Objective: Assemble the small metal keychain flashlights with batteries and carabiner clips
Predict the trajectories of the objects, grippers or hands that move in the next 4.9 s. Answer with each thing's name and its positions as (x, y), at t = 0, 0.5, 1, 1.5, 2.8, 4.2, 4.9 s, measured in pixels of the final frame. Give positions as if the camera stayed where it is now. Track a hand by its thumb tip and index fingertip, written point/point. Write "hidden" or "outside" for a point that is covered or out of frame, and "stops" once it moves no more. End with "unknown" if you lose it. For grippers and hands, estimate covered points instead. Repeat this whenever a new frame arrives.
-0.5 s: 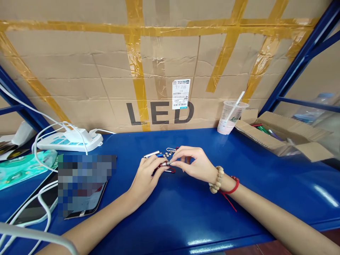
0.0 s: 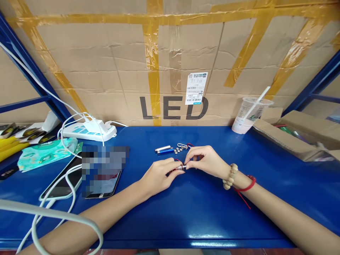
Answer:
left hand: (183, 170)/(184, 169) (182, 169)/(181, 169) (182, 168)/(184, 166) (180, 165)/(185, 165) (180, 163)/(185, 162) (180, 168)/(183, 167) (179, 165)/(177, 169)
right hand: (182, 165)/(185, 166) (181, 164)/(184, 168) (180, 166)/(185, 169) (182, 167)/(187, 166) (179, 163)/(187, 173) (183, 163)/(185, 165) (181, 161)/(184, 165)

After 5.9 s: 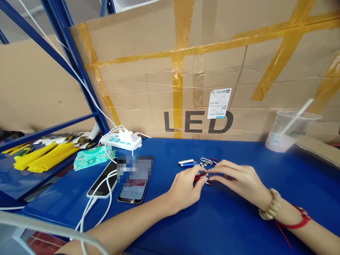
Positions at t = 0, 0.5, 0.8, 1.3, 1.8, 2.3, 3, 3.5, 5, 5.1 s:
left hand: (205, 177)/(209, 174) (205, 177)/(208, 178) (205, 175)/(209, 176) (205, 176)/(209, 175) (205, 176)/(211, 173) (205, 176)/(209, 174) (205, 174)/(209, 173) (208, 178)/(206, 182) (210, 176)/(210, 176) (210, 176)/(211, 178)

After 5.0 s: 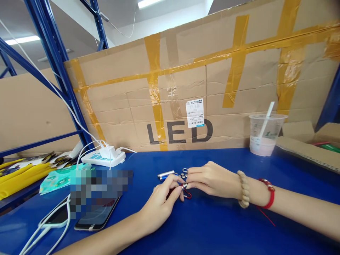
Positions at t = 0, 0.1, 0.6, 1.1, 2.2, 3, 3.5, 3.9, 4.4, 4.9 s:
red metal flashlight body: (176, 188) (176, 188) (178, 195) (178, 194) (181, 210) (146, 227) (146, 216) (144, 220) (153, 231) (189, 209)
small silver flashlight end cap: (185, 186) (185, 185) (186, 193) (186, 193) hidden hidden hidden hidden hidden (200, 209)
left hand: (182, 186)/(185, 187) (182, 186)/(185, 189) (182, 195)/(180, 201) (185, 195)/(188, 201) (188, 216)/(193, 211) (157, 237)/(162, 223) (154, 222)/(158, 211) (150, 225)/(156, 217) (160, 233)/(168, 221) (194, 212)/(200, 211)
right hand: (187, 184)/(187, 187) (188, 183)/(187, 184) (188, 191)/(194, 199) (187, 193)/(197, 207) (192, 225)/(204, 212) (164, 243)/(175, 208) (153, 176)/(168, 173) (161, 234)/(163, 209) (162, 251)/(173, 223) (196, 217)/(208, 214)

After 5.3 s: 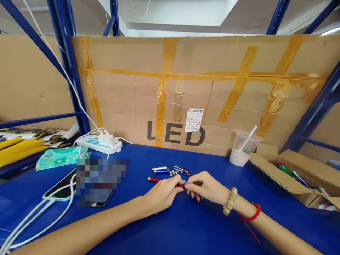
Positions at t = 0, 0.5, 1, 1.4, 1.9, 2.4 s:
small silver flashlight end cap: (186, 194) (186, 189) (184, 185) (180, 179) (184, 184) (186, 188)
left hand: (182, 186)/(183, 191) (182, 190)/(185, 193) (181, 187)/(188, 188) (181, 180)/(184, 184) (182, 187)/(187, 186) (183, 192)/(189, 190)
right hand: (181, 186)/(189, 196) (182, 183)/(190, 200) (184, 177)/(186, 202) (185, 177)/(184, 179) (186, 185)/(185, 185) (187, 189)/(187, 188)

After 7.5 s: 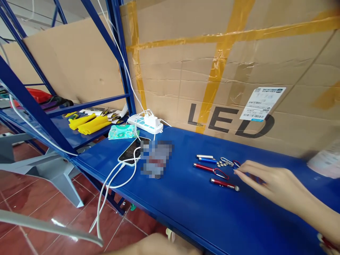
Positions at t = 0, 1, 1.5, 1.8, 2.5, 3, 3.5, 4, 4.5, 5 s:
red metal flashlight body: (222, 184) (229, 187) (232, 188) (231, 184) (231, 186) (230, 187) (230, 187) (233, 187) (234, 183) (234, 178)
small silver flashlight end cap: (237, 188) (237, 188) (237, 188) (237, 188) (237, 188) (237, 188) (237, 188) (238, 186) (240, 183) (241, 181)
left hand: (213, 245)/(221, 247) (239, 185)/(233, 183) (242, 192)/(239, 183) (235, 185)/(237, 183) (240, 190)/(239, 187) (221, 166)/(223, 167) (223, 164)/(229, 161) (252, 206)/(243, 183) (227, 187)/(224, 184) (229, 183)/(228, 179)
right hand: (242, 172)/(239, 176) (242, 178)/(242, 184) (244, 182)/(248, 186) (243, 190)/(244, 186) (235, 190)/(237, 190) (242, 188)/(241, 189) (247, 187)/(247, 181) (239, 188)/(235, 188) (236, 188)/(229, 191) (252, 189)/(242, 179)

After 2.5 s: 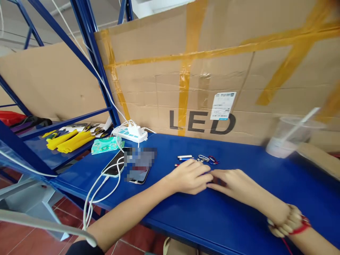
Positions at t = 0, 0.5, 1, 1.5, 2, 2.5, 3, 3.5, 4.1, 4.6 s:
red metal flashlight body: (203, 179) (202, 180) (202, 180) (205, 180) (205, 176) (205, 172) (205, 168) (209, 171) (208, 174) (207, 174)
small silver flashlight end cap: (211, 180) (211, 180) (211, 180) (212, 178) (213, 176) (214, 173) (215, 167) (213, 171) (213, 174) (212, 175)
left hand: (207, 180)/(207, 178) (193, 163)/(196, 163) (194, 161)/(199, 158) (219, 192)/(212, 175) (202, 181)/(200, 178) (203, 177)/(202, 173) (207, 170)/(206, 169) (212, 174)/(210, 170) (211, 177)/(210, 173) (209, 177)/(207, 176)
right hand: (207, 182)/(210, 182) (211, 179)/(212, 180) (217, 178)/(217, 173) (211, 180)/(209, 181) (207, 180)/(204, 184) (222, 179)/(214, 172) (223, 168)/(214, 165) (219, 173)/(216, 173) (212, 175)/(215, 176) (210, 175)/(216, 178)

